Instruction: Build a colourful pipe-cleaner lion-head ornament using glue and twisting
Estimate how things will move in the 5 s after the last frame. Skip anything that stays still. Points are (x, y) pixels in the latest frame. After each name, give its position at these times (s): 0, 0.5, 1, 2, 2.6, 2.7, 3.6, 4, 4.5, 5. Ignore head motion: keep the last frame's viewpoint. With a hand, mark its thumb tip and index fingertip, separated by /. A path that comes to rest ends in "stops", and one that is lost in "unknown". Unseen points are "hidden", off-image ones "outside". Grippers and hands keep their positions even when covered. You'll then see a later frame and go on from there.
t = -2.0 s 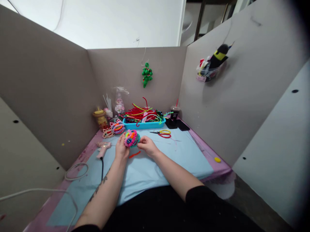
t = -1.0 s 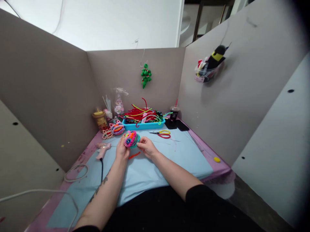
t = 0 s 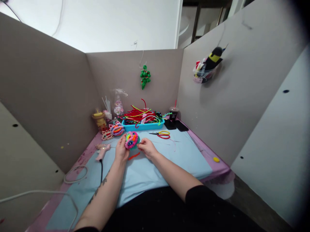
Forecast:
left hand: (126, 136)/(126, 135) (126, 136)/(127, 135) (127, 136)/(128, 135) (126, 136)/(127, 134) (125, 136)/(125, 135) (126, 137)/(126, 135) (128, 137)/(129, 135) (130, 138)/(131, 135) (128, 138)/(132, 135) (130, 139)/(136, 137)
right hand: (136, 145)/(143, 143) (137, 146)/(143, 144) (137, 146)/(144, 144) (136, 145)/(143, 143) (136, 145)/(143, 143) (137, 145)/(143, 143) (138, 142)/(144, 142) (138, 143)/(145, 142) (136, 146)/(142, 144) (136, 152)/(142, 148)

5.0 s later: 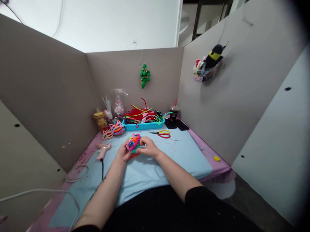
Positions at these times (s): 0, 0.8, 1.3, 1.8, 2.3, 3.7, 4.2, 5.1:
colourful pipe-cleaner lion head: (134, 143) (130, 141) (131, 145) (131, 144) (133, 141) (133, 137) (134, 137) (136, 143)
left hand: (130, 138)/(136, 137) (126, 137)/(129, 133) (128, 138)/(131, 136) (129, 137)/(132, 136) (127, 138)/(130, 133) (129, 139)/(127, 131) (130, 139)/(128, 131) (127, 137)/(136, 136)
right hand: (136, 151)/(142, 147) (138, 144)/(141, 143) (138, 142)/(140, 142) (139, 141)/(141, 139) (141, 138)/(139, 136) (138, 140)/(141, 143) (136, 143)/(139, 143) (140, 139)/(139, 137)

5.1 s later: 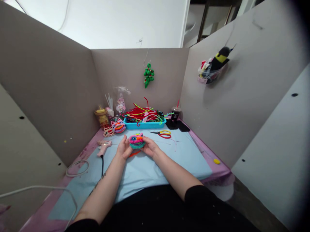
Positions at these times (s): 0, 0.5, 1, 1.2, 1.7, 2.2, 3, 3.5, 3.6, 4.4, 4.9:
colourful pipe-cleaner lion head: (137, 141) (140, 139) (140, 138) (140, 138) (138, 135) (137, 134) (137, 133) (139, 134) (138, 133) (131, 131) (133, 132)
left hand: (128, 135)/(136, 135) (135, 141)/(134, 134) (135, 143)/(131, 133) (136, 141)/(131, 133) (133, 138)/(133, 132) (133, 138)/(132, 131) (134, 139)/(131, 131) (136, 140)/(133, 132) (135, 140)/(133, 132) (129, 137)/(127, 131) (131, 138)/(129, 132)
right hand: (141, 137)/(140, 136) (144, 136)/(144, 134) (144, 136)/(144, 134) (144, 136)/(144, 134) (143, 137)/(144, 134) (142, 138)/(142, 134) (142, 138)/(143, 134) (142, 138)/(144, 134) (141, 138)/(143, 134) (152, 132)/(153, 131) (150, 134)/(152, 133)

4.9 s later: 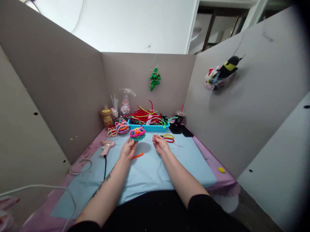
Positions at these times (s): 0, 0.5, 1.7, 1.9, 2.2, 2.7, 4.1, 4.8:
colourful pipe-cleaner lion head: (137, 133) (138, 134) (140, 135) (141, 135) (142, 135) (143, 135) (145, 136) (146, 137)
left hand: (135, 140)/(133, 133) (136, 140)/(133, 133) (136, 140)/(134, 133) (138, 141)/(136, 133) (139, 141)/(138, 134) (139, 141)/(138, 135) (141, 142)/(141, 135) (142, 143)/(141, 136)
right hand: (154, 137)/(156, 136) (151, 139)/(154, 139) (148, 139)/(148, 140) (143, 143)/(144, 141) (144, 141)/(145, 140) (145, 140)/(146, 140) (151, 136)/(150, 137) (151, 135)/(151, 136)

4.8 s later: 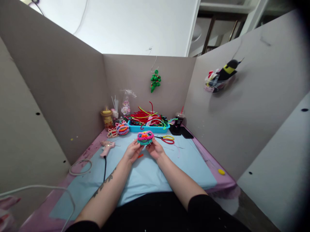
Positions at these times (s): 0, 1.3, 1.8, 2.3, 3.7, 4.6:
colourful pipe-cleaner lion head: (146, 138) (145, 138) (143, 141) (142, 143) hidden (95, 134)
left hand: (142, 144)/(142, 137) (138, 141)/(140, 137) (137, 139)/(140, 138) (135, 140)/(137, 136) unknown
right hand: (152, 136)/(151, 138) (151, 138)/(151, 139) (149, 140)/(148, 139) (149, 140)/(148, 139) (139, 145)/(139, 144) unknown

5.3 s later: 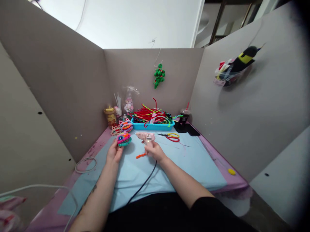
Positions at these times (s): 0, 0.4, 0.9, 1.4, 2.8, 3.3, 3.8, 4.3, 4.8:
pink hot glue gun: (147, 138) (142, 147) (141, 147) (141, 147) (141, 148) (146, 142) (153, 145) (159, 148) (159, 148)
short orange pipe-cleaner piece: (141, 156) (141, 156) (141, 156) (141, 156) (141, 156) (141, 156) (141, 156) (135, 160) (128, 151)
left hand: (118, 140)/(117, 135) (123, 140)/(122, 137) (124, 141)/(123, 138) (124, 140)/(124, 138) (124, 140)/(124, 138) (121, 140)/(121, 136) (120, 140)/(120, 136) (120, 140)/(120, 136) (123, 141)/(123, 138)
right hand: (144, 148)/(143, 144) (139, 154)/(136, 148) unknown

